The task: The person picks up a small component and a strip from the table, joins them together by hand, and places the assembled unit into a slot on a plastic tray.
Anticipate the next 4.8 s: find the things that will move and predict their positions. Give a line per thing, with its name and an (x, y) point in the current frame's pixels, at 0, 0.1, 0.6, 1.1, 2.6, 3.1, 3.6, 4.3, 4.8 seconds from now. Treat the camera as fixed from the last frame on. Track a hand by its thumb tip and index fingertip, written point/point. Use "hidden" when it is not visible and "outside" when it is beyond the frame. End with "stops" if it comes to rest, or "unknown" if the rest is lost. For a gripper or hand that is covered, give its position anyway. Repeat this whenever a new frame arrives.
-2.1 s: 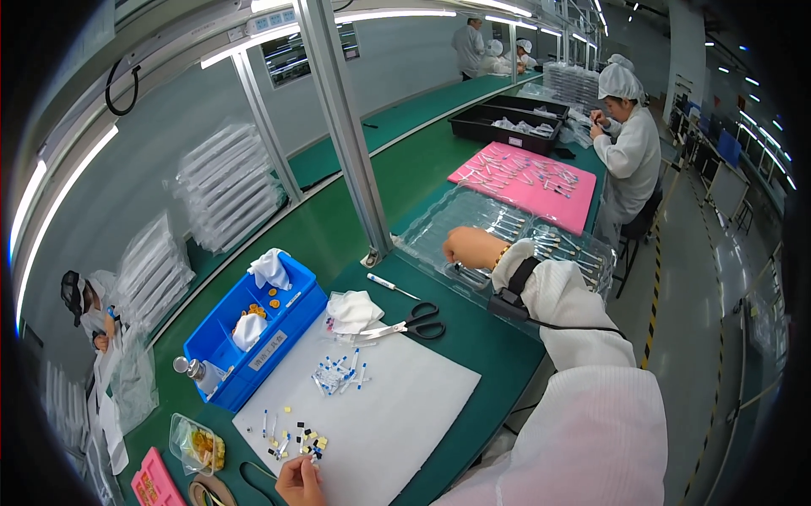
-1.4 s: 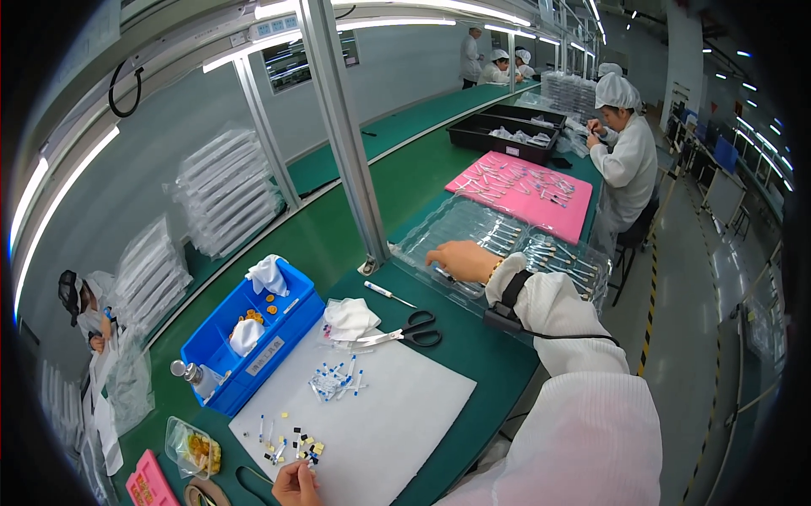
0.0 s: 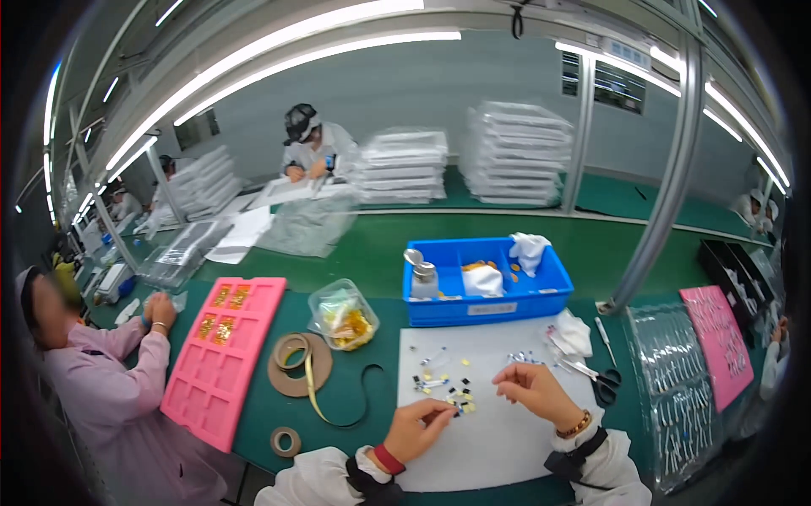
right hand: (498, 384)/(492, 380) (481, 405)/(476, 400) (478, 405)/(473, 400) (479, 405)/(475, 400) (481, 405)/(477, 401) (480, 404)/(477, 400) (481, 409)/(477, 405) (479, 407)/(477, 403) (470, 412)/(471, 403)

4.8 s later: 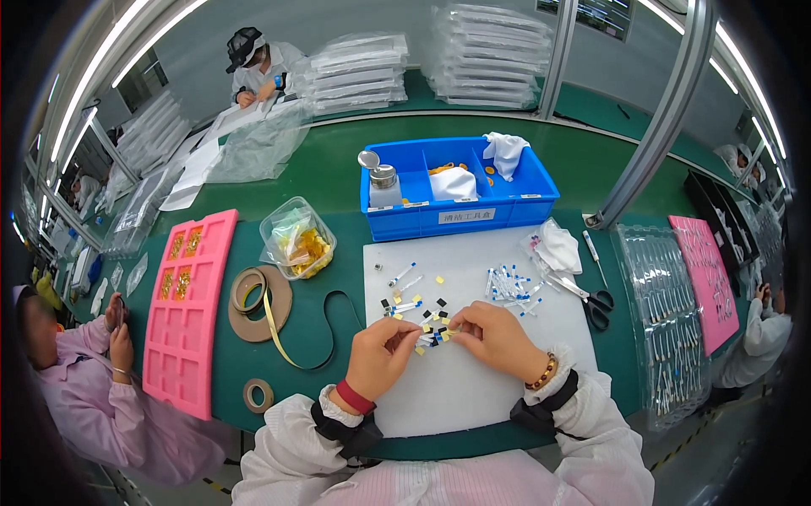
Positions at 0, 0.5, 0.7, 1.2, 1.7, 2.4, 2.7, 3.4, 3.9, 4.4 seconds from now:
white flex strip with blue tip and small square module: hidden hidden hidden hidden (413, 319) (451, 349) (460, 360) (466, 362) (449, 364) (449, 364)
small black adhesive tab with yellow backing: (447, 333) (454, 325) (457, 321) (455, 323) (454, 323) (444, 337) (452, 325) (446, 332) (443, 337) (435, 344)
left hand: (416, 334)/(415, 331) (405, 336)/(405, 329) (402, 337)/(401, 329) (396, 335)/(400, 327) (391, 327)/(394, 322) (436, 361)/(439, 353) (436, 368)/(436, 364) (439, 370)/(445, 363) (438, 369)/(441, 362) (432, 357)/(431, 349)
right hand: (456, 339)/(456, 329) (465, 326)/(463, 322) (470, 322)/(468, 318) (466, 326)/(467, 322) (466, 326)/(468, 322) (450, 346)/(454, 343) (460, 335)/(465, 334) (456, 332)/(460, 326) (452, 340)/(453, 334) (445, 351)/(448, 344)

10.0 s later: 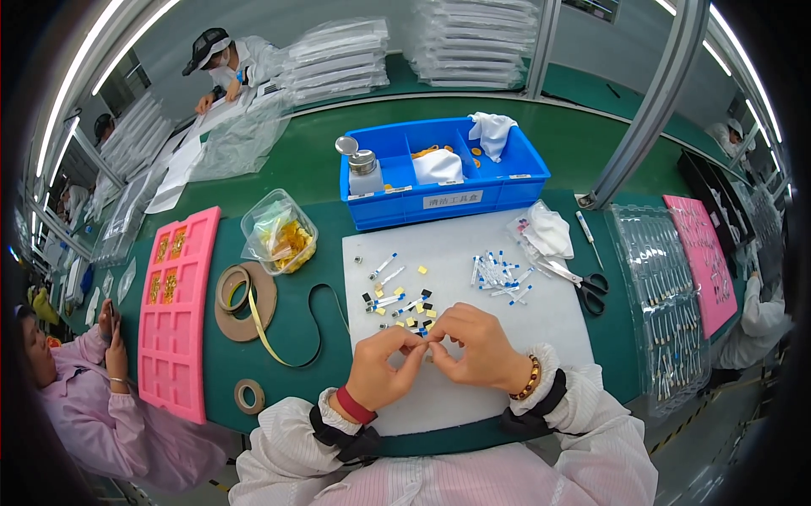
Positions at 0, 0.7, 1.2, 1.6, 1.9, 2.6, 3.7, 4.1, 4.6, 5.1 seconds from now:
small black adhesive tab with yellow backing: (426, 342) (426, 340) (436, 322) (439, 322) (445, 318) (439, 340) (440, 331) (446, 332) (437, 352) (433, 356)
left hand: (421, 350)/(419, 346) (420, 349)/(419, 347) (404, 333)/(402, 330) (279, 256)/(276, 258) (328, 268)/(324, 272) (432, 346)/(440, 350) (419, 346)/(418, 338) (426, 362)/(426, 355) stops
right hand: (437, 346)/(440, 343) (438, 345)/(440, 341) (446, 328)/(449, 326) (450, 324)/(454, 323) (457, 319)/(456, 318) (445, 336)/(442, 332) (448, 332)/(452, 330) (453, 331)/(457, 329) (447, 350)/(450, 344) (443, 352)/(447, 348)

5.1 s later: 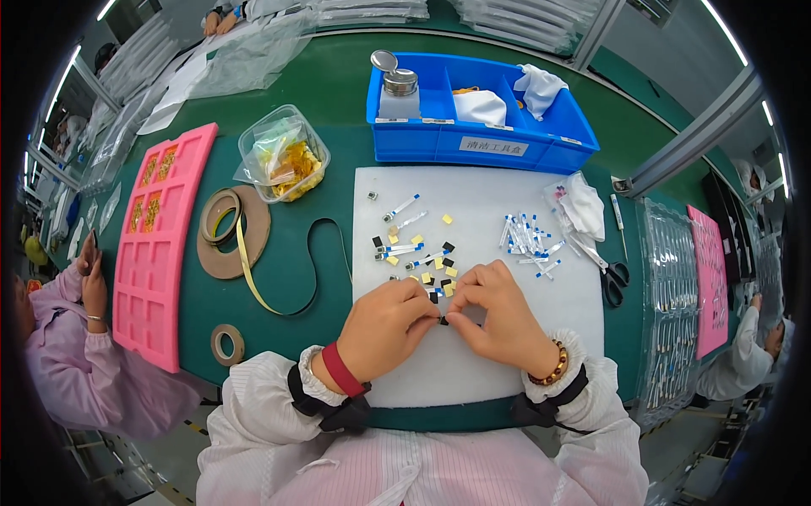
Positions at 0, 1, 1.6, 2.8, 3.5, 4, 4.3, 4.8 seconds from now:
white flex strip with blue tip and small square module: (447, 323) (455, 323) (451, 321) (449, 313) (447, 295) (439, 295) (527, 241) (665, 262)
small black adhesive tab with yellow backing: (444, 320) (440, 322) (439, 320) (439, 312) (438, 298) (422, 299) (506, 235) hidden
left hand: (429, 321)/(432, 316) (415, 340)/(430, 329) (417, 346)/(439, 327) (428, 317)/(427, 311) (421, 307)/(424, 296) (412, 310)/(409, 305) (404, 308)/(409, 299) (424, 313)/(428, 301)
right hand: (455, 318)/(461, 314) (454, 318)/(459, 313) (452, 320)/(462, 313) (455, 290)/(469, 286) (453, 296)/(457, 292) (440, 294)/(445, 291) (526, 238)/(524, 239) (670, 255)/(668, 254)

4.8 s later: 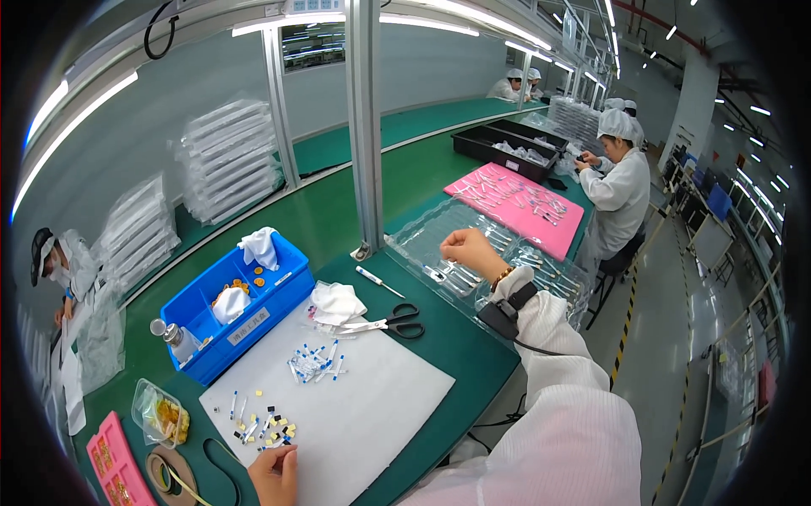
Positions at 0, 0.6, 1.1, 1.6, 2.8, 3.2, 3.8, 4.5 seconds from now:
right hand: (441, 249)/(441, 248) (456, 254)/(452, 253) (449, 255)/(448, 256) (446, 257)/(449, 256) (443, 265)/(434, 261) stops

